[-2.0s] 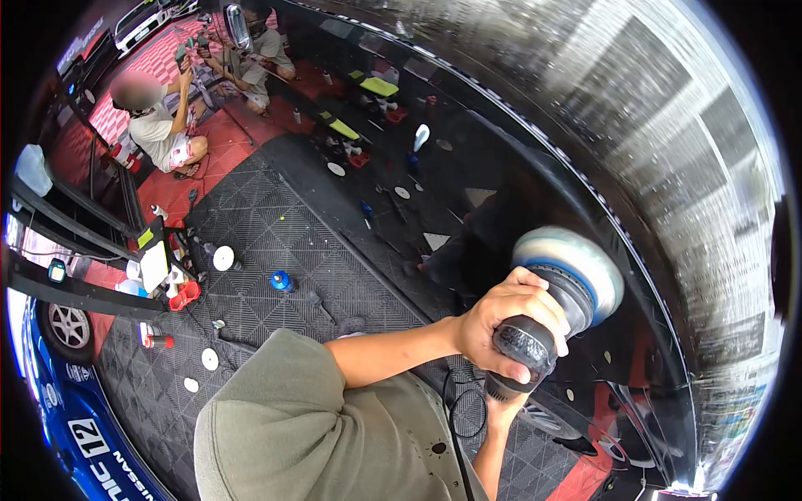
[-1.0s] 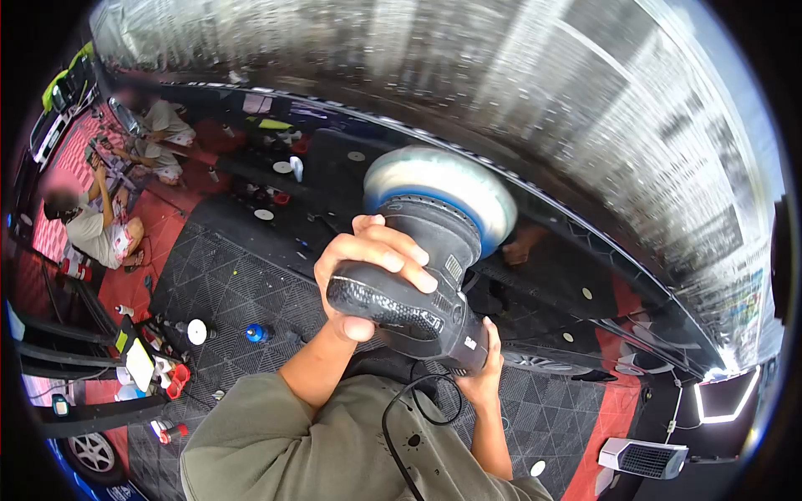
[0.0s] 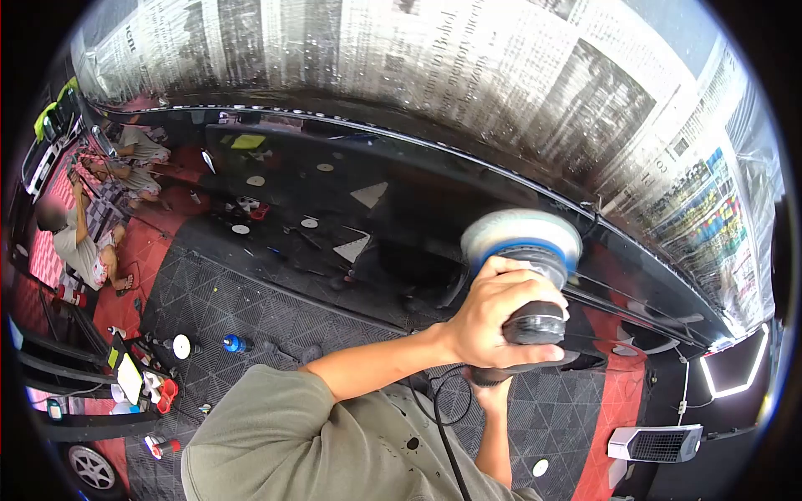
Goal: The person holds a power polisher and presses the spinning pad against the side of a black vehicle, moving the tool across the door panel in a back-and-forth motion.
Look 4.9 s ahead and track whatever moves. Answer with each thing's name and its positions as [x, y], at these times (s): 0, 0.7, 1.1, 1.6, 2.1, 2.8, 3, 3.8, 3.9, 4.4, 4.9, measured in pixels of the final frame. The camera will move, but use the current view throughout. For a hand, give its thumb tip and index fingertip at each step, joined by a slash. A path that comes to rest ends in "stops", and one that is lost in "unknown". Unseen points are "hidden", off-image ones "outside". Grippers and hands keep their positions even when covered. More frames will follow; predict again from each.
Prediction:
black power polisher with blue and white pad: [526, 286] [342, 226] [250, 198] [303, 210] [471, 255] [500, 278] [438, 254] [271, 205] [259, 202] [333, 233] [455, 272]
left hand: [554, 355]/[554, 305] [263, 273]/[275, 225] [149, 214]/[188, 178] [211, 233]/[239, 181] [481, 325]/[478, 259] [529, 351]/[527, 297] [432, 325]/[429, 265] [186, 245]/[213, 199] [171, 242]/[204, 196] [269, 280]/[286, 228] [462, 342]/[466, 288]
right hand: [462, 368]/[485, 346] [359, 339]/[401, 296] [311, 317]/[331, 261] [339, 334]/[377, 285] [435, 361]/[462, 341] [441, 367]/[467, 344] [406, 357]/[447, 319] [308, 307]/[332, 265] [301, 302]/[324, 262] [355, 327]/[387, 290] [431, 354]/[470, 317]

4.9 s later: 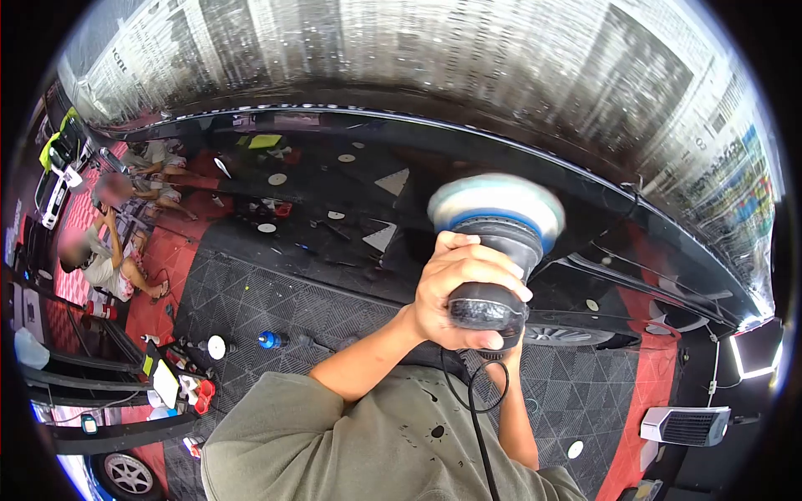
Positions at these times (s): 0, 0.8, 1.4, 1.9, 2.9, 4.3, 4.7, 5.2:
black power polisher with blue and white pad: [491, 261] [541, 277] [384, 235] [294, 223] [280, 201] [553, 267] [556, 257] [412, 216]
left hand: [505, 342]/[508, 283] [563, 357]/[565, 310] [309, 307]/[325, 253] [205, 267]/[234, 225] [182, 249]/[208, 204] [570, 355]/[572, 306] [568, 358]/[566, 296] [325, 310]/[334, 242]
right hand: [469, 343]/[508, 304] [492, 352]/[499, 333] [430, 331]/[445, 282] [362, 310]/[381, 265] [349, 315]/[371, 264] [519, 357]/[548, 321] [510, 349]/[539, 319] [431, 327]/[471, 287]

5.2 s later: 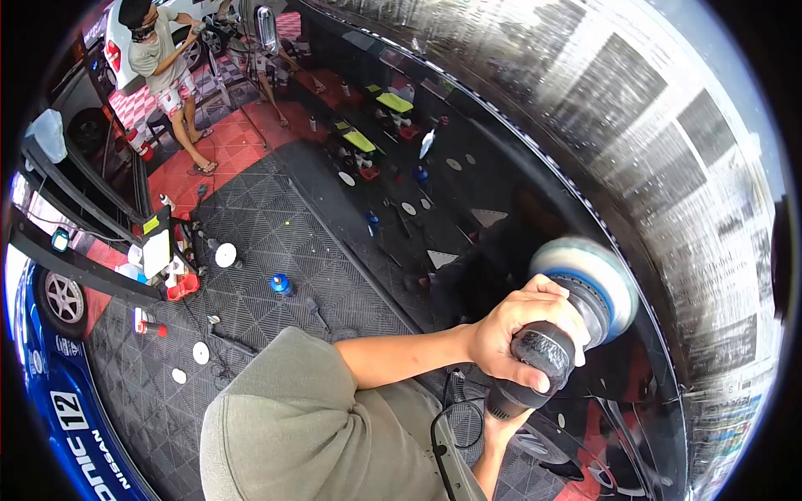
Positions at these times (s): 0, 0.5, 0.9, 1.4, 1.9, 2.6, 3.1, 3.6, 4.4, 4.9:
black power polisher with blue and white pad: [563, 323] [516, 262] [482, 233] [490, 265] [531, 332] [595, 407] [582, 356] [500, 253] [555, 330] [599, 392]
left hand: [542, 398]/[570, 350] [466, 305]/[497, 261] [415, 247]/[453, 213] [434, 287]/[468, 253] [523, 394]/[549, 348] [598, 474]/[620, 444] [585, 437]/[608, 397] [452, 277]/[499, 224] [561, 398]/[590, 345] [609, 469]/[633, 434]
right hand: [486, 394]/[534, 382] [447, 356]/[501, 341] [428, 336]/[482, 315] [434, 349]/[488, 335] [477, 391]/[522, 378] [520, 432]/[550, 419] [501, 416]/[545, 400] [461, 365]/[514, 337] [489, 403]/[541, 385] [515, 434]/[556, 419]

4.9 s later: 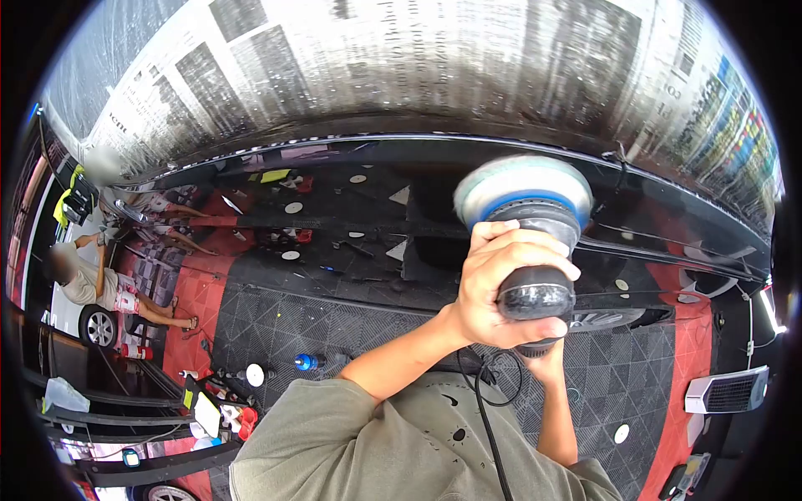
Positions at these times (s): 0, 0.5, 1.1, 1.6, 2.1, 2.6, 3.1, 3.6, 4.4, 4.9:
black power polisher with blue and white pad: [530, 245] [519, 252] [332, 242] [287, 244] [387, 251] [510, 257] [560, 265] [459, 250] [313, 240] [336, 241]
left hand: [565, 333]/[561, 267] [552, 333]/[549, 273] [264, 296]/[279, 247] [212, 288]/[236, 242] [337, 311]/[349, 255] [528, 336]/[522, 275] [587, 342]/[583, 295] [435, 338]/[436, 288] [232, 296]/[246, 261] [257, 303]/[269, 264]
right hand: [514, 341]/[542, 298] [499, 346]/[529, 305] [399, 330]/[409, 281] [366, 327]/[375, 277] [430, 341]/[459, 289] [514, 339]/[540, 293] [529, 342]/[541, 319] [473, 325]/[491, 295] [390, 320]/[395, 276] [397, 322]/[413, 282]

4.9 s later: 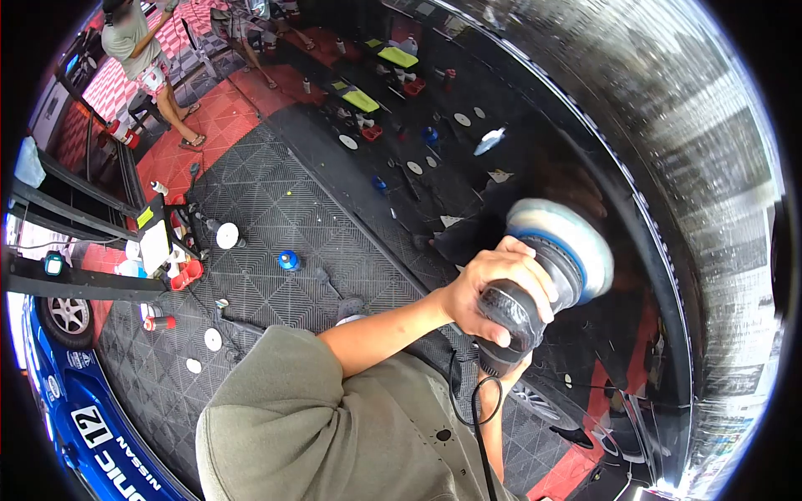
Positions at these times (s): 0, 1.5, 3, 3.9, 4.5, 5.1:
black power polisher with blue and white pad: [538, 281] [628, 396] [508, 246] [613, 385] [648, 420] [631, 337]
left hand: [506, 352]/[538, 307] [615, 473]/[639, 447] [510, 342]/[557, 272] [614, 463]/[643, 441] [638, 487]/[678, 459] [644, 431]/[683, 394]
right hand: [480, 351]/[527, 336] [537, 413]/[571, 400] [432, 301]/[480, 289] [537, 401]/[559, 389] [543, 415]/[565, 403] [506, 378]/[537, 363]

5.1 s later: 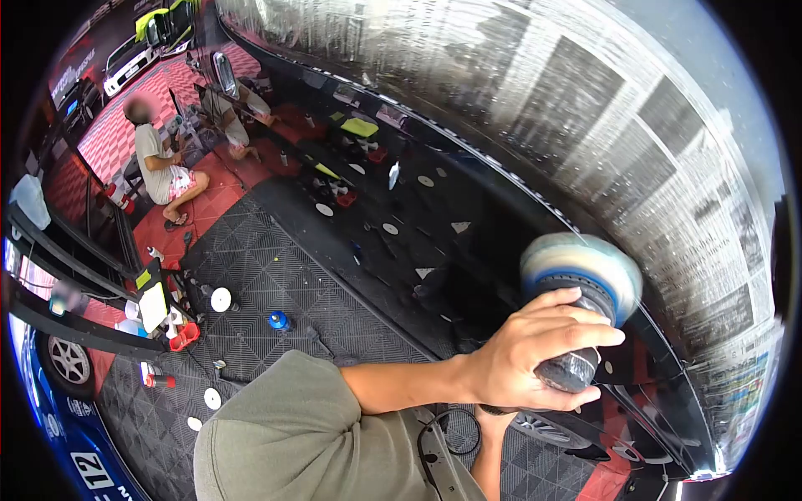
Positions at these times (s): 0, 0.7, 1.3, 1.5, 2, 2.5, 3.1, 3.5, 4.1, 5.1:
black power polisher with blue and white pad: [573, 316] [472, 244] [472, 245] [461, 235] [555, 319] [619, 379] [601, 371] [544, 323] [461, 259] [501, 299]
left hand: [589, 391]/[612, 334] [453, 279]/[440, 219] [451, 283]/[439, 227] [445, 268]/[435, 205] [580, 396]/[590, 350] [642, 449]/[660, 422] [625, 438]/[642, 416] [561, 393]/[570, 365] [451, 307]/[449, 265] [502, 365]/[506, 326]
right hand: [471, 390]/[502, 372] [419, 346]/[468, 328] [420, 348]/[470, 330] [420, 350]/[469, 328] [477, 393]/[514, 375] [524, 426]/[553, 407] [517, 415]/[544, 394] [465, 380]/[489, 365] [416, 334]/[446, 320] [449, 360]/[471, 347]

